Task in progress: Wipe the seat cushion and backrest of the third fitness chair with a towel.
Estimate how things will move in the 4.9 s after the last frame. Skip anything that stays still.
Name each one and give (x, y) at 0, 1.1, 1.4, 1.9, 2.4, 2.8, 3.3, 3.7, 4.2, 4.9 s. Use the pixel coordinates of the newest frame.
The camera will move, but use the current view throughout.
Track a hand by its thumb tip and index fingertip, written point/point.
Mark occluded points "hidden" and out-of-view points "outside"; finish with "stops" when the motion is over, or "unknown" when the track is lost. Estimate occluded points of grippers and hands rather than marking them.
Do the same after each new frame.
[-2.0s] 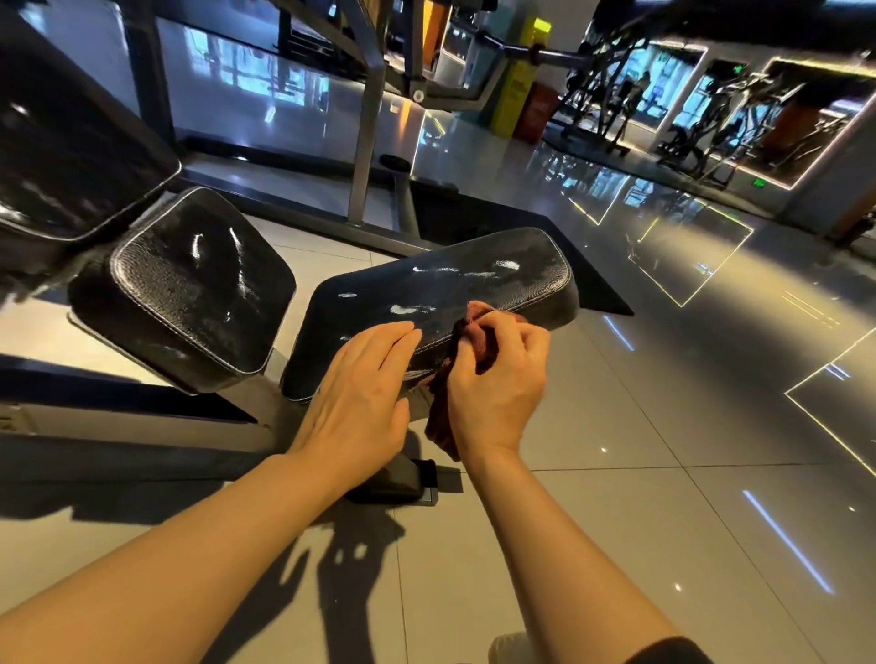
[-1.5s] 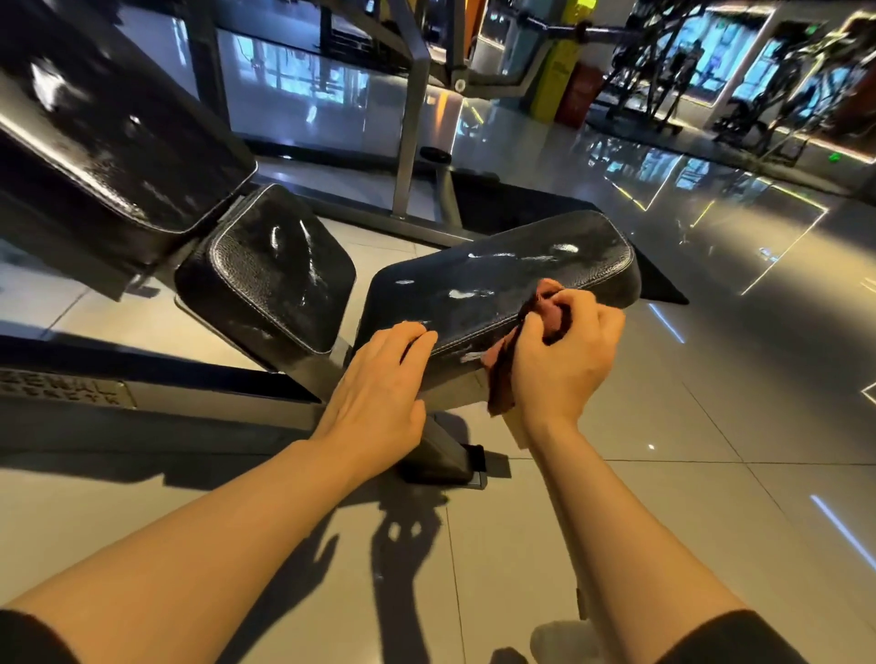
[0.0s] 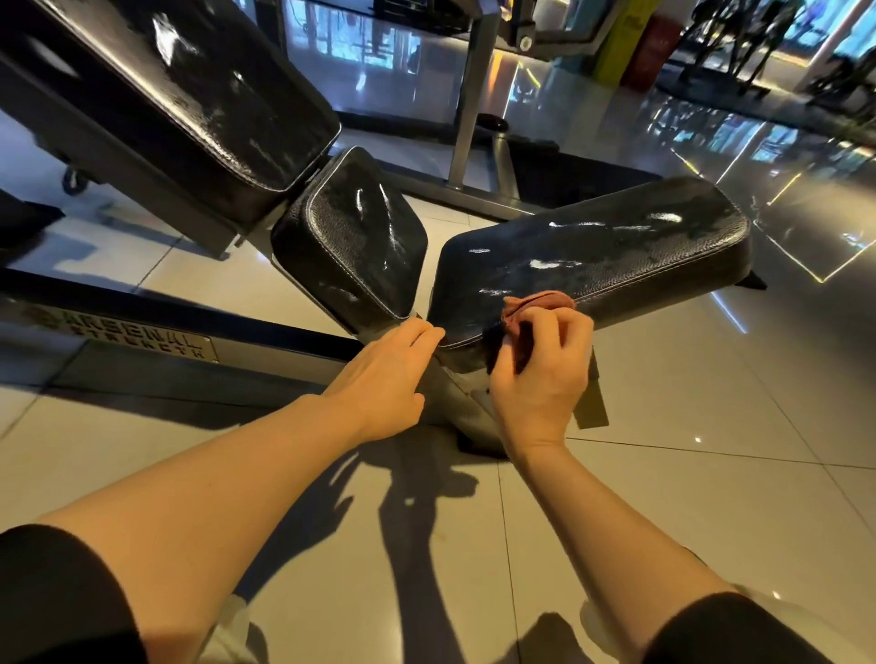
reddish-brown towel: (528, 319) (518, 339) (582, 322) (651, 311) (689, 302) (630, 320) (620, 300) (518, 348) (435, 386) (452, 347)
left hand: (424, 389)/(446, 318) (493, 382)/(516, 317) (523, 372)/(546, 297) (592, 351)/(617, 291) (624, 345)/(642, 281) (566, 370)/(578, 291) (512, 395)/(517, 313) (464, 407)/(453, 338) (439, 424)/(435, 366) (460, 359)/(436, 341)
right hand: (507, 333)/(522, 318) (527, 342)/(534, 319) (596, 321)/(612, 293) (662, 304)/(676, 275) (709, 281)/(715, 259) (646, 303)/(657, 271) (611, 311)/(627, 287) (534, 341)/(542, 319) (414, 395)/(428, 374) (553, 374)/(536, 303)

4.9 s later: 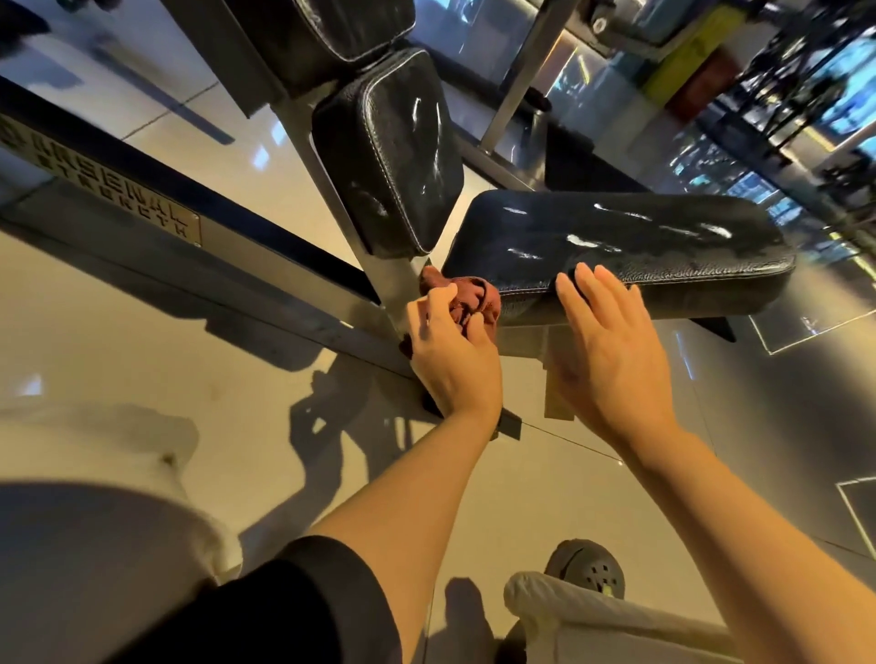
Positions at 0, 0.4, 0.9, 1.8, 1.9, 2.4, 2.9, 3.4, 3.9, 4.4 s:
reddish-brown towel: (468, 298) (466, 309) (464, 314) (580, 323) (579, 316) (525, 314) (566, 310) (467, 316) (465, 305) (501, 315)
left hand: (473, 312)/(453, 288) (460, 314)/(448, 293) (459, 319)/(445, 304) (580, 322)/(568, 310) (575, 320)/(564, 313) (515, 310)/(511, 309) (554, 301)/(551, 298) (460, 322)/(456, 320) (467, 303)/(454, 300) (525, 299)/(503, 304)
right hand: (558, 354)/(567, 278) (545, 352)/(565, 274) (541, 347)/(564, 272) (617, 333)/(656, 267) (616, 333)/(655, 267) (626, 348)/(657, 266) (634, 385)/(665, 293) (599, 356)/(619, 296) (549, 324)/(568, 281) (588, 329)/(604, 281)

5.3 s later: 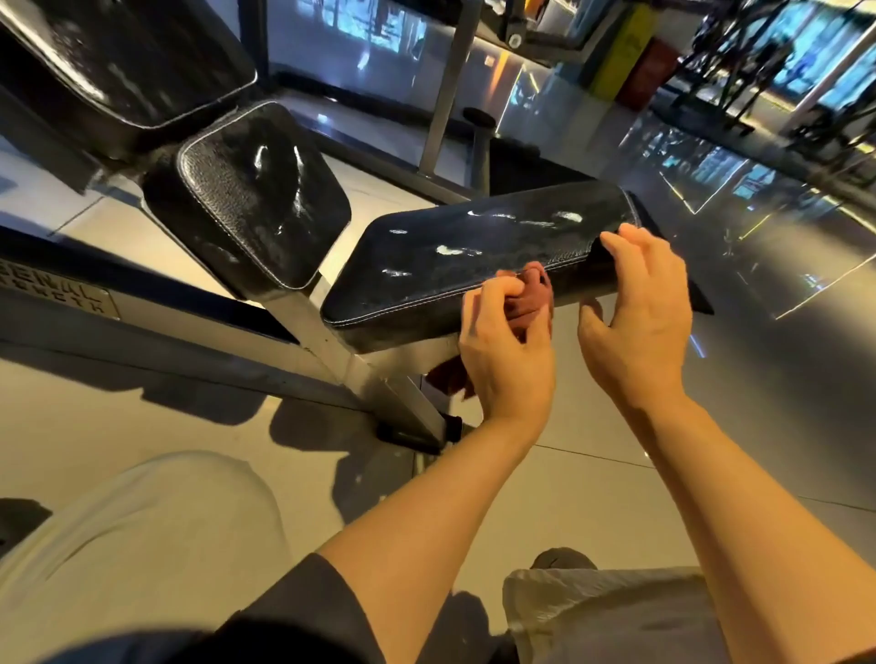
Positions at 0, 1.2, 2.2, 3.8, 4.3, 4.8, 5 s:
reddish-brown towel: (523, 304) (664, 298) (556, 325) hidden (391, 320) (344, 327) (335, 335)
left hand: (536, 300)/(517, 287) (571, 300)/(582, 269) (554, 347)/(568, 293) (410, 382)/(410, 305) (349, 380)/(334, 308) (334, 385)/(313, 322) (320, 355)/(314, 315)
right hand: (587, 298)/(609, 236) (681, 285)/(706, 226) (537, 357)/(542, 323) unknown

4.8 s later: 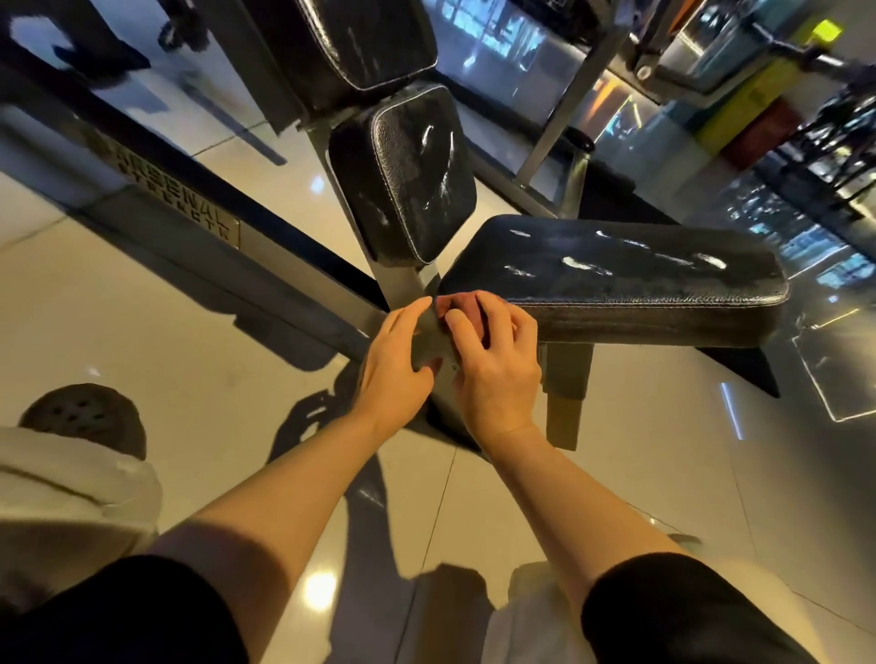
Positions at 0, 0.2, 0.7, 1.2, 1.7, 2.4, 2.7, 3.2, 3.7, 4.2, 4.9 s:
reddish-brown towel: (463, 312) (456, 317) (402, 320) (488, 310) (525, 314) (592, 322) (626, 321) (680, 328) (758, 325) (867, 323) (699, 315)
left hand: (435, 363)/(433, 299) (438, 331)/(439, 294) (385, 316)/(370, 300) (497, 319)/(479, 287) (546, 334)/(521, 291) (615, 348)/(592, 300) (637, 356)/(633, 304) (692, 361)/(684, 305) (764, 360)/(774, 308) (826, 364)/outside (570, 339)/(594, 291)
right hand: (451, 343)/(458, 310) (447, 342)/(449, 307) (519, 336)/(529, 283) (601, 333)/(610, 316) (667, 331)/(680, 305) (699, 357)/(748, 311) (719, 368)/(757, 315) (768, 352)/(788, 307) (802, 345)/(826, 297) (839, 330)/outside (639, 347)/(708, 300)

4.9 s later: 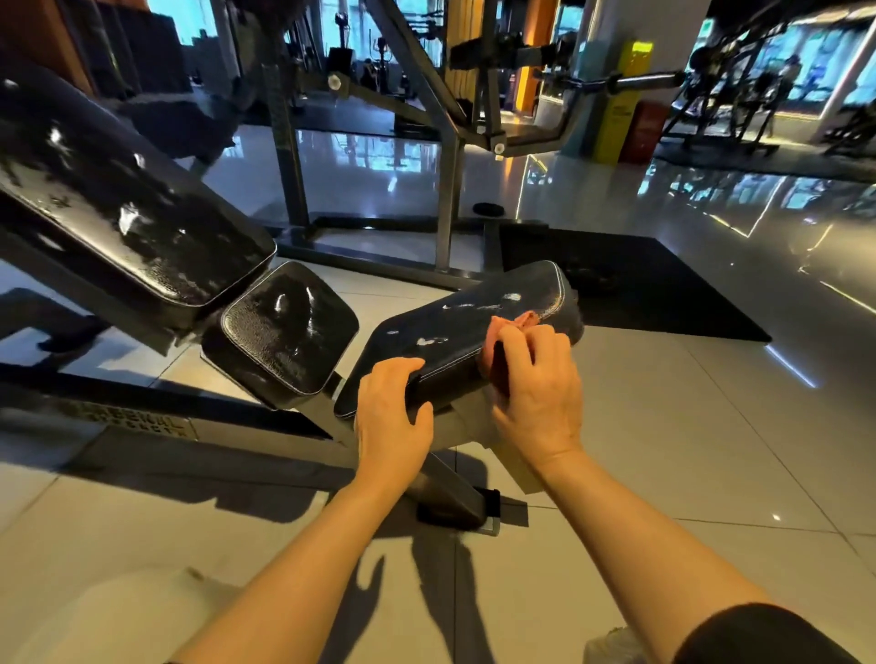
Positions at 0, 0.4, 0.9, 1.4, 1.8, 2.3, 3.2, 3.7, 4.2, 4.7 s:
reddish-brown towel: (505, 344) (467, 379) (547, 337) (491, 366) (400, 398) (252, 402) (221, 357) (223, 362) stops
left hand: (426, 405)/(422, 362) (444, 401)/(453, 360) (503, 360)/(512, 314) (441, 402)/(452, 354) (328, 439)/(338, 389) (253, 407)/(263, 378) (223, 360)/(215, 340) (227, 365)/(218, 349) (235, 368)/(221, 355) (237, 362)/(221, 350)
right hand: (483, 386)/(499, 332) (466, 417)/(464, 365) (541, 350)/(548, 313) (483, 377)/(496, 350) (390, 421)/(402, 383) (252, 407)/(250, 359) (232, 407)/(226, 350) (246, 409)/(237, 345) (252, 403)/(244, 347) (284, 402)/(261, 364)

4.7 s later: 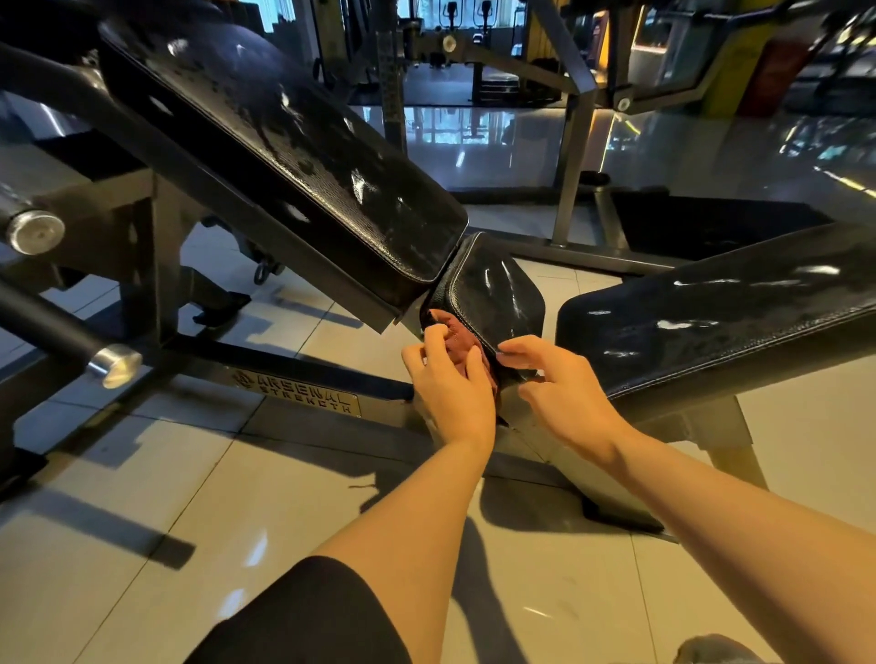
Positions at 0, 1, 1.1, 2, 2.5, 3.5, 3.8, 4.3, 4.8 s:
reddish-brown towel: (460, 342) (480, 377) (455, 339) (487, 367) (495, 371) (506, 381) (481, 387) (474, 374) (458, 347)
left hand: (472, 342)/(454, 329) (471, 362)/(443, 355) (464, 344)/(436, 329) (498, 377)/(495, 368) (497, 382)/(498, 362) (497, 369)/(503, 368) (474, 380)/(471, 366) (450, 355)/(446, 342) (451, 339)/(454, 326)
right hand: (523, 388)/(494, 345) (523, 389)/(502, 351) (516, 393)/(500, 351) (515, 396)/(496, 357) (515, 393)/(497, 359) (522, 387)/(500, 356) (532, 390)/(501, 357) (520, 386)/(501, 355) (475, 376)/(471, 320)

